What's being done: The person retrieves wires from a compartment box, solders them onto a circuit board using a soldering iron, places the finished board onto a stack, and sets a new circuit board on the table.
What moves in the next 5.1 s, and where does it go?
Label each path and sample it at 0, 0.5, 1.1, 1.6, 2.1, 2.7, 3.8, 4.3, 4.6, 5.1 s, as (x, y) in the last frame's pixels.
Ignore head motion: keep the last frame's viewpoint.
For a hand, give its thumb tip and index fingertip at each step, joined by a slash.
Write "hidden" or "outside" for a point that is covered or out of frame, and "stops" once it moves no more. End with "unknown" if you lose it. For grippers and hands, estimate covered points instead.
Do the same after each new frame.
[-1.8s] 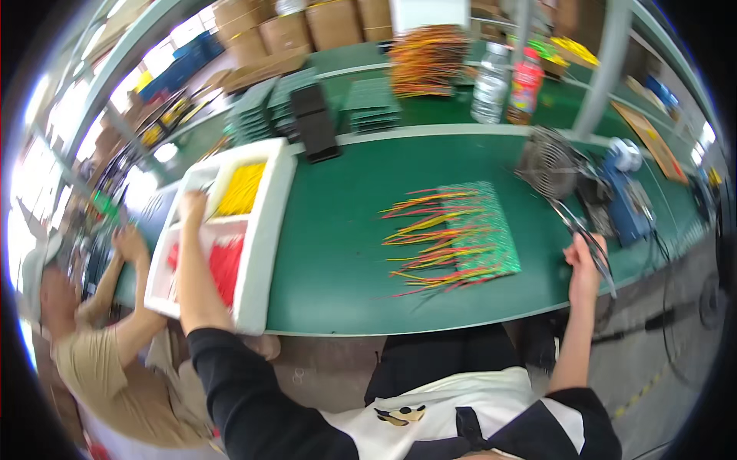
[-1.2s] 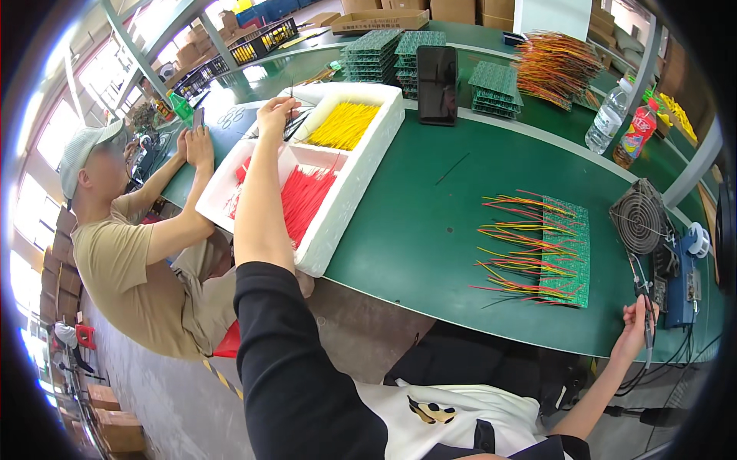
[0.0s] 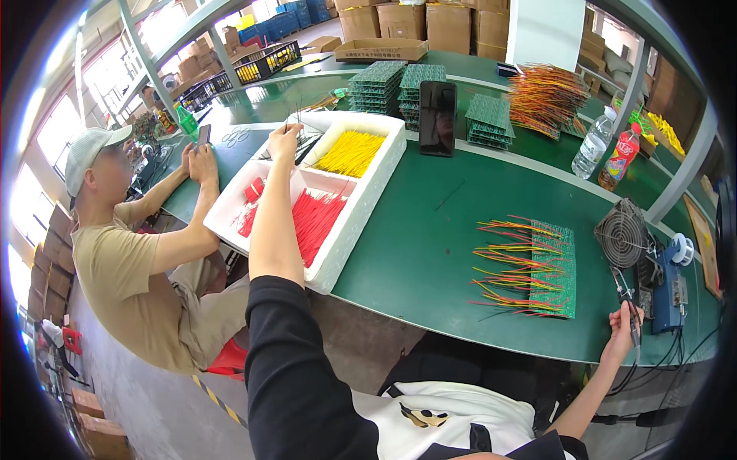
bunch of thin black wires: (291, 123) (285, 117) (281, 119) (282, 120) (278, 122) (429, 104) (441, 223) (455, 238) (456, 243) (528, 210)
left hand: (297, 126)/(297, 128) (294, 120)/(294, 122) (293, 123)/(291, 124) (292, 119)/(293, 122) (290, 121)/(289, 121) (432, 114)/(436, 126) (451, 231)/(451, 242) (455, 239)/(449, 246) (458, 244)/(451, 250) (526, 203)/(520, 202)

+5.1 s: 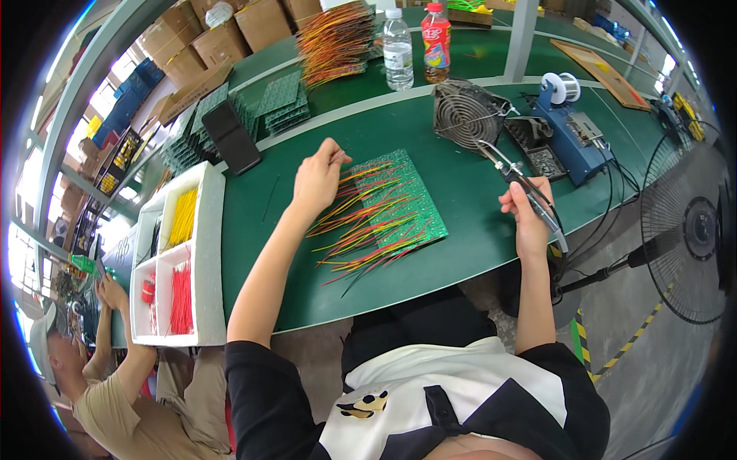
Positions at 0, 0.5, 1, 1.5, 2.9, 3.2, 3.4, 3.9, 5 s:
soldering iron with solder feeder: (524, 187) (525, 187) (501, 199) (498, 204) (478, 214) (480, 212) (481, 212) (515, 201) (508, 199)
green circuit board with red and yellow wires: (398, 201) (410, 232) stops
bunch of thin black wires: (347, 161) (366, 194) (378, 198) (388, 208) (385, 218) (386, 217) (385, 217) (382, 210) (386, 211)
left hand: (339, 156)/(335, 159) (367, 188)/(364, 187) (380, 193)/(383, 189) (393, 203)/(395, 196) (392, 202)/(394, 198) (393, 202)/(394, 197) (392, 203)/(394, 198) (390, 205)/(391, 194) (390, 209)/(386, 208)
right hand: (515, 184)/(520, 186) (516, 182)/(522, 186) (492, 193)/(499, 197) (487, 199)/(495, 201) (473, 210)/(484, 214) unknown

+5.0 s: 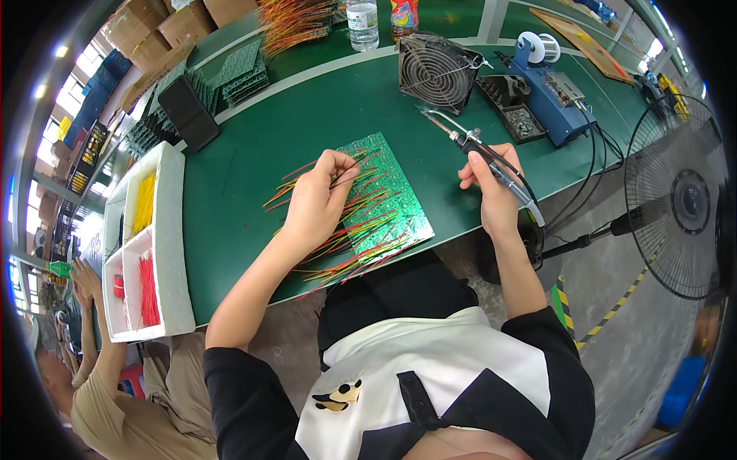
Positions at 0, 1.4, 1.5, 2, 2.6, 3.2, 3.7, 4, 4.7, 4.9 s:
soldering iron with solder feeder: (483, 158) (459, 203) (459, 204) (491, 169) (496, 157) (489, 159) (504, 156) (499, 154) (479, 180) (477, 181)
green circuit board with red and yellow wires: (379, 197) (379, 197) (379, 197) (379, 197) (379, 197) (377, 199) (362, 177) stops
bunch of thin black wires: (348, 175) (366, 185) (366, 185) (370, 184) (364, 173) (371, 182) (377, 190) (381, 196) (373, 175) (374, 178)
left hand: (352, 172)/(347, 171) (371, 180)/(368, 176) (371, 179)/(367, 174) (372, 179)/(366, 176) (361, 176)/(351, 177) (409, 260)/(394, 228) (393, 234)/(376, 211) (379, 210)/(375, 200) (365, 184)/(364, 179) (365, 189)/(366, 182)
right hand: (473, 154)/(481, 156) (448, 201)/(461, 202) (448, 202)/(461, 202) (489, 164)/(494, 170) (492, 150)/(494, 156) (487, 155)/(492, 159) (499, 156)/(501, 159) (495, 152)/(497, 155) (471, 180)/(479, 180) (467, 183)/(476, 181)

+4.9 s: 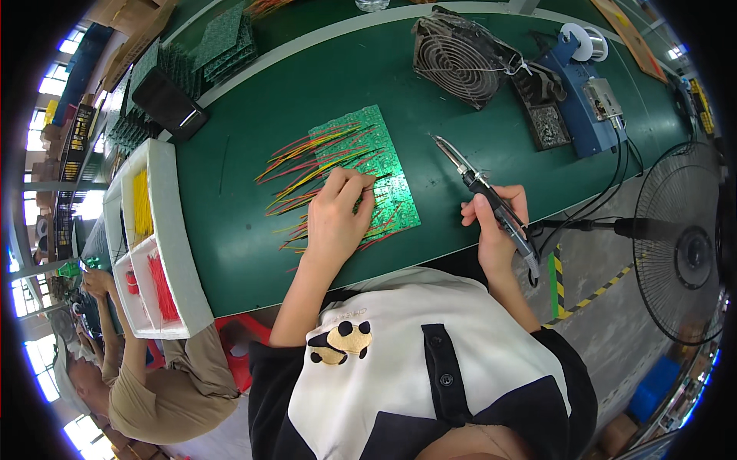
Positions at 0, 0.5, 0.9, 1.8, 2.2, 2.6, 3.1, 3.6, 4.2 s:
soldering iron with solder feeder: (488, 194) (468, 213) (465, 214) (476, 210) (519, 184) (517, 188) (514, 180) (495, 200) (484, 205)
green circuit board with red and yellow wires: (366, 172) (366, 172) (366, 172) (366, 172) (366, 172) (366, 172) (355, 154) stops
bunch of thin black wires: (379, 178) (380, 179) (381, 179) (382, 178) (375, 178) (366, 227) (384, 206) (378, 182) (376, 179)
left hand: (369, 190)/(370, 184) (369, 193)/(371, 187) (368, 195)/(372, 185) (368, 194)/(373, 184) (361, 191)/(363, 182) (351, 235)/(359, 224) (367, 213)/(377, 200) (363, 196)/(370, 186) (363, 195)/(368, 184)
right hand: (478, 197)/(488, 193) (458, 215)/(471, 211) (455, 217)/(468, 212) (471, 214)/(481, 210) (516, 185)/(522, 188) (510, 188)/(521, 186) (506, 181)/(517, 178) (487, 199)/(498, 193) (476, 207)/(489, 200)

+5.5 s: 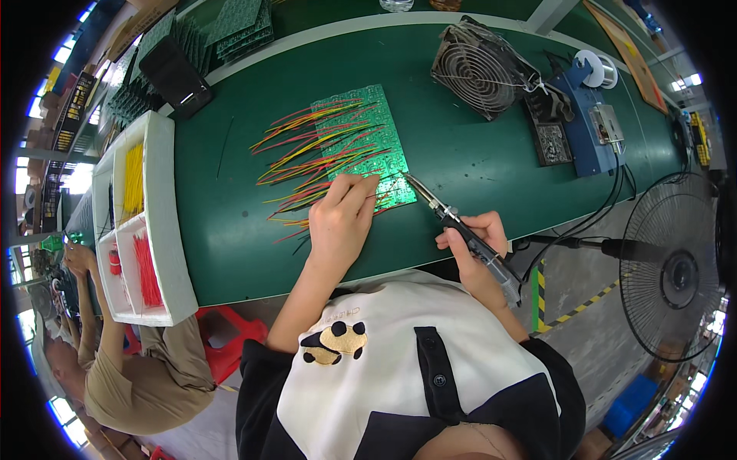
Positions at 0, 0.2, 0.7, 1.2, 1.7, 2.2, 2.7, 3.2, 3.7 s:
soldering iron with solder feeder: (459, 230) (470, 226) (465, 226) (464, 226) (472, 221) (530, 189) (524, 186) (526, 186) (489, 214)
bunch of thin black wires: (385, 176) (384, 176) (384, 176) (383, 176) (383, 175) (369, 180) (381, 203) (380, 198) (385, 194)
right hand: (447, 232)/(461, 224) (459, 228)/(471, 221) (453, 228)/(466, 222) (453, 228)/(465, 223) (465, 224)/(475, 220) (523, 186)/(528, 190) (516, 181)/(527, 183) (520, 180)/(525, 183) (489, 217)/(497, 216)

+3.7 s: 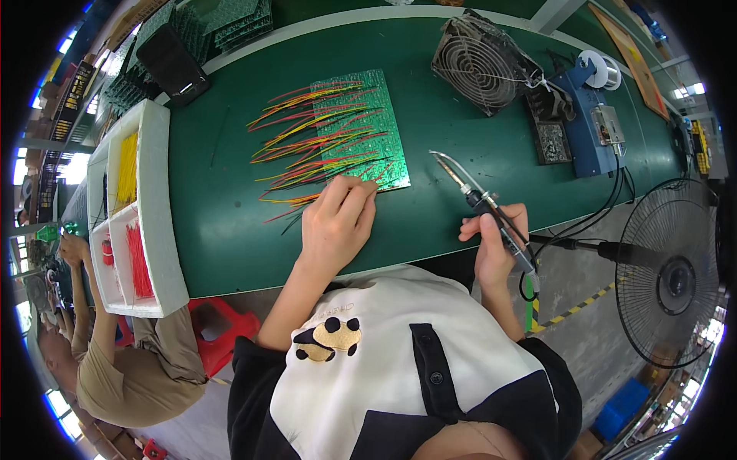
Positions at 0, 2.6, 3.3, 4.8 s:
soldering iron with solder feeder: (487, 210) (467, 233) (524, 185) (528, 163)
right hand: (487, 214)/(495, 213) (462, 237)/(474, 231) (523, 188)/(526, 188) (531, 166)/(527, 169)

